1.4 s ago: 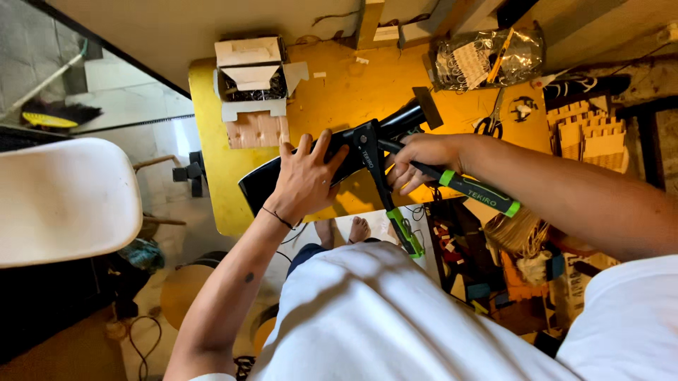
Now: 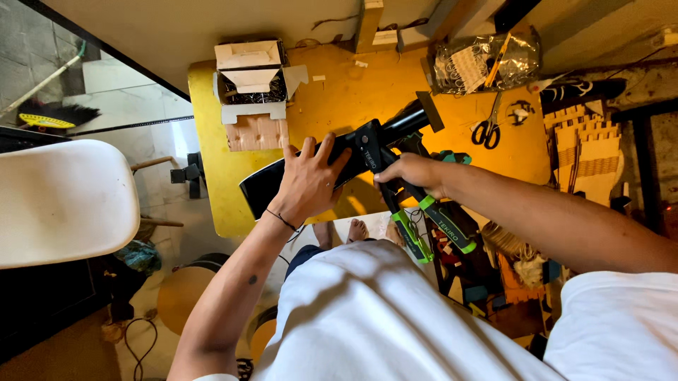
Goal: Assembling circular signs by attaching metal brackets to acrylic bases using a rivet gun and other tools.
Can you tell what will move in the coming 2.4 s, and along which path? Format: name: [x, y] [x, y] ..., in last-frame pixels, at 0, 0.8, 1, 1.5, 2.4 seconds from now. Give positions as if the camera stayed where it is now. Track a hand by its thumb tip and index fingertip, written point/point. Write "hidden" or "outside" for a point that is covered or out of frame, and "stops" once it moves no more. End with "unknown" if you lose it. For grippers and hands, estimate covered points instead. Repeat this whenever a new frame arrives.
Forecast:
black and green rivet gun: [400, 185] [398, 185] [396, 183] [421, 229] [494, 152]
black circular sign with metal bracket: [339, 156] [337, 156] [338, 158] [330, 162] [305, 172]
left hand: [338, 187]/[347, 153] [339, 186]/[347, 153] [338, 185]/[346, 152] [325, 193]/[336, 157] [293, 211]/[273, 154]
right hand: [382, 178]/[381, 179] [374, 181]/[375, 181] [373, 177]/[378, 180] [427, 252]/[429, 233] [483, 151]/[505, 146]

